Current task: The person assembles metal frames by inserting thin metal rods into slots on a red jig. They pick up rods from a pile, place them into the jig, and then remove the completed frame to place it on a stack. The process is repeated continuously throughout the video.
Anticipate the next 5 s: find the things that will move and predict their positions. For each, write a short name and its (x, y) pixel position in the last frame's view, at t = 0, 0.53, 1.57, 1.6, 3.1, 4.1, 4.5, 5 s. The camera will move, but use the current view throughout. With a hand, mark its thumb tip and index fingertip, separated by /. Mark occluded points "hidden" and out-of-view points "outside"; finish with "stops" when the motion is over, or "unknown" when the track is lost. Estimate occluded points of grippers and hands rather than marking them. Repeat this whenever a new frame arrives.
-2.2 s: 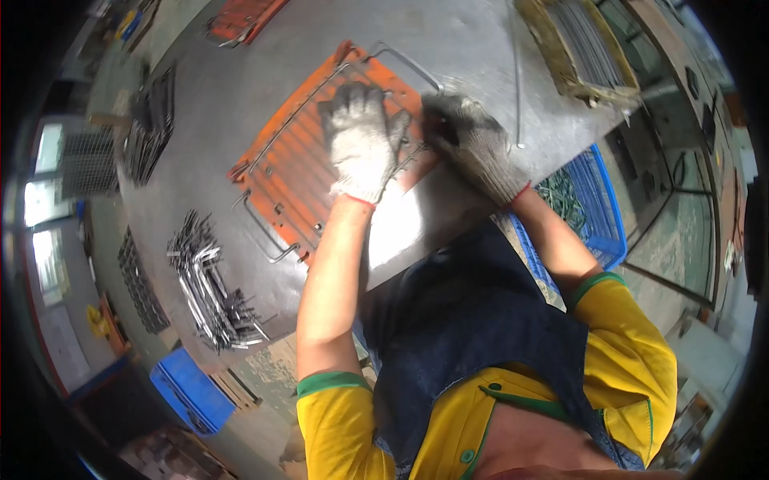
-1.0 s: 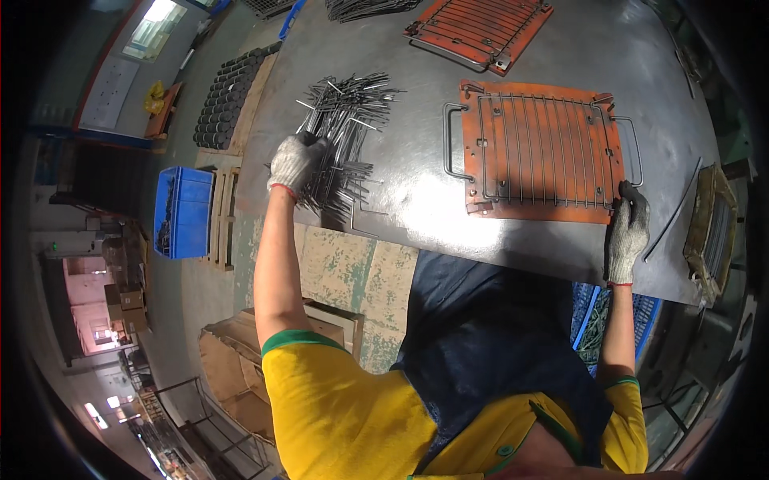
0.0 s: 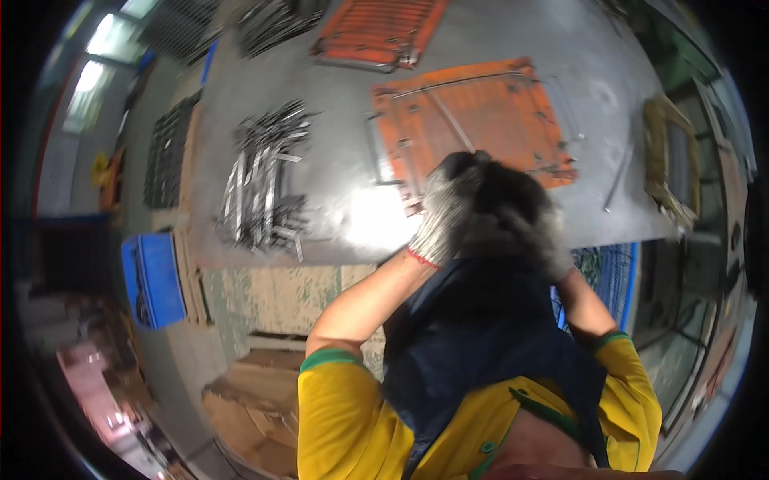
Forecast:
red jig with wide wire handles: (379, 26) (379, 26) (379, 26) (379, 26) (431, 76) (441, 125) stops
bundle of straight metal rods: hidden hidden hidden hidden hidden (666, 160) (673, 151) (688, 162)
thin metal rod with bent ends: (455, 128) (411, 131) (407, 148) (407, 148) hidden hidden hidden hidden
left hand: (476, 163)/(481, 161) (432, 148)/(421, 128) (381, 130)/(359, 117) (373, 134)/(355, 131) (403, 116)/(412, 118) (356, 153)/(375, 150) (347, 142)/(359, 149) (340, 139)/(356, 141)
right hand: (504, 202)/(508, 174) (430, 202)/(433, 190) (485, 223)/(481, 203) (490, 226)/(486, 208) (525, 218)/(517, 206) (656, 151)/(656, 152) (669, 160)/(667, 165) (683, 149)/(679, 150)

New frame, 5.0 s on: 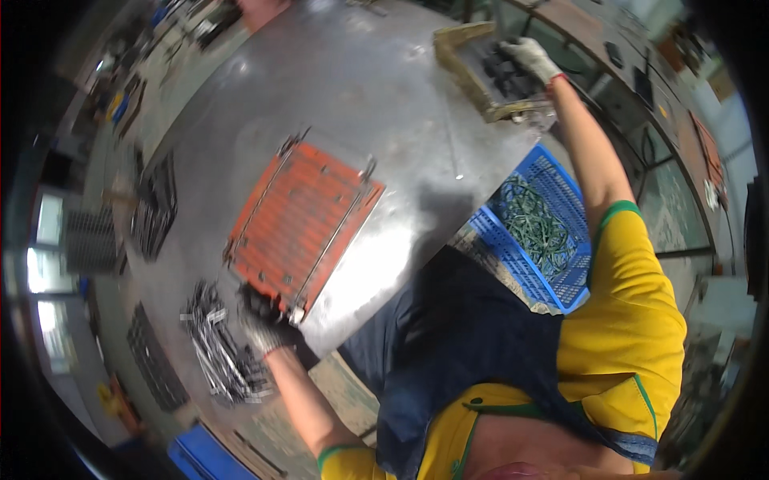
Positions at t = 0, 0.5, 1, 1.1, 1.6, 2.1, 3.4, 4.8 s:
bundle of straight metal rods: (505, 50) (429, 90) (322, 247) (319, 254) (332, 264) (303, 217) (327, 208) (293, 244)
left hand: (239, 298)/(251, 290) (243, 288)/(226, 288) (321, 254)/(318, 232) (326, 258)/(320, 234) (339, 264)/(336, 247) (293, 199)/(308, 195) (333, 191)/(319, 165) (284, 273)/(267, 244)
right hand: (490, 46)/(490, 50) (413, 110)/(408, 107) (357, 269)/(343, 261) (348, 269)/(333, 264) (354, 276)/(338, 274) (326, 244)/(326, 256) (356, 153)/(347, 134) (364, 159)/(355, 150)

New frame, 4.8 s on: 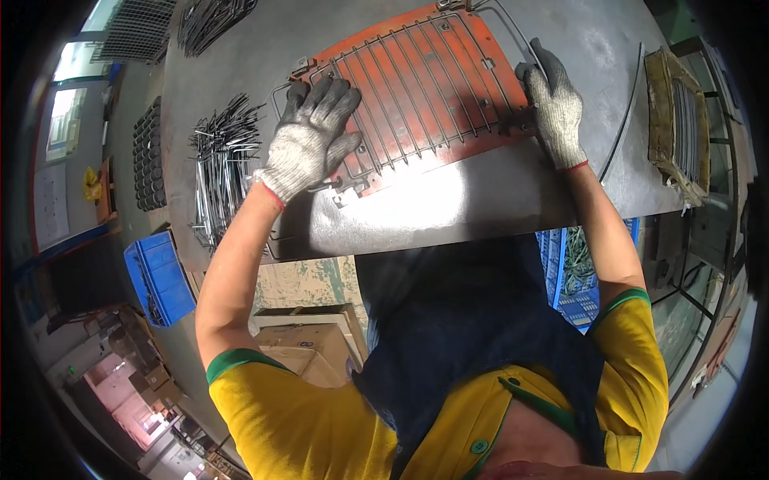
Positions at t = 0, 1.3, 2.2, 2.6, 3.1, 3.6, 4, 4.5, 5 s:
bundle of straight metal rods: (390, 108) (432, 102) stops
thin metal rod with bent ends: hidden hidden hidden hidden (196, 199) (267, 88) (428, 87) (501, 70) (498, 66)
thin metal rod with bent ends: hidden hidden hidden hidden (202, 200) (302, 149) (374, 75) (459, 36) (494, 62)
left hand: (359, 134)/(358, 89) (365, 31)/(357, 26) (188, 190)/(187, 190) (195, 180)/(196, 184) (188, 185)/(194, 187) (276, 112)/(309, 87) (410, 106)/(423, 101) (456, 66)/(445, 51) (493, 70)/(470, 48)
right hand: (528, 80)/(525, 64) (585, 76)/(584, 40) (681, 119)/(679, 109) (683, 97)/(681, 84) (634, 90)/(631, 74) (443, 135)/(432, 113) (435, 152)/(428, 154) (510, 104)/(516, 107) (502, 111)/(504, 105)

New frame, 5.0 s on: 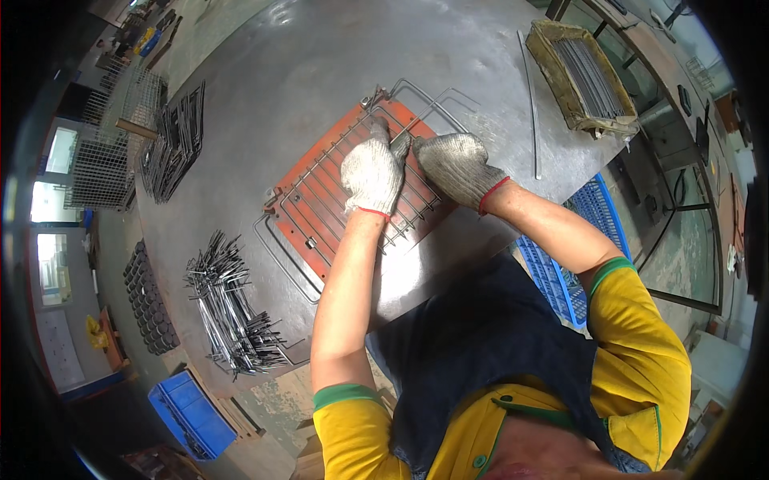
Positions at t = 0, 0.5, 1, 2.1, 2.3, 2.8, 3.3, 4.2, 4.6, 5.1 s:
red jig with wide wire handles: (361, 186) (361, 186) (361, 186) (361, 186) (361, 186) (361, 186) (361, 186) (380, 193) (417, 96) (429, 11)
bundle of straight metal rods: (336, 199) (336, 199) (336, 199) (336, 199) (336, 199) (336, 199) (336, 199) (384, 193) (424, 91) (429, 11)
thin metal rod with bent ends: (405, 130) (410, 129) (336, 193) (306, 259) (323, 266) (320, 244) (314, 243) (317, 243) hidden hidden
left hand: (406, 138)/(382, 127) (396, 139)/(388, 132) (366, 169)/(397, 163) (341, 254)/(376, 251) (331, 249)/(343, 240) (332, 231)/(310, 226) (326, 234)/(309, 220) (312, 280)/(332, 294) (369, 191)/(383, 202) (394, 155)/(377, 141)
right hand: (430, 167)/(429, 161) (430, 163)/(424, 161) (408, 212)/(404, 213) (384, 307)/(371, 304) (378, 298)/(361, 293) (362, 291)/(354, 282) (352, 296)/(349, 279) (486, 228)/(477, 213) (472, 239)/(464, 224) (474, 230)/(467, 215)

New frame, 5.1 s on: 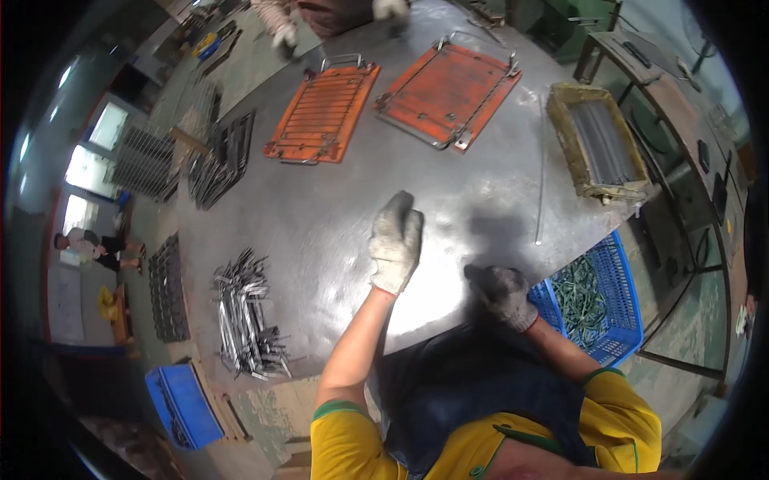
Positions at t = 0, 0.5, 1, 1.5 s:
red jig with narrow wire handles: (322, 114) (320, 126) (358, 194) (392, 250)
left hand: (409, 210)/(396, 196) (298, 164)/(303, 161) (306, 259)/(320, 255) (311, 310)/(325, 304)
right hand: (473, 286)/(470, 272) (478, 289)/(471, 274) (485, 264)/(480, 244) (570, 146)/(569, 142)

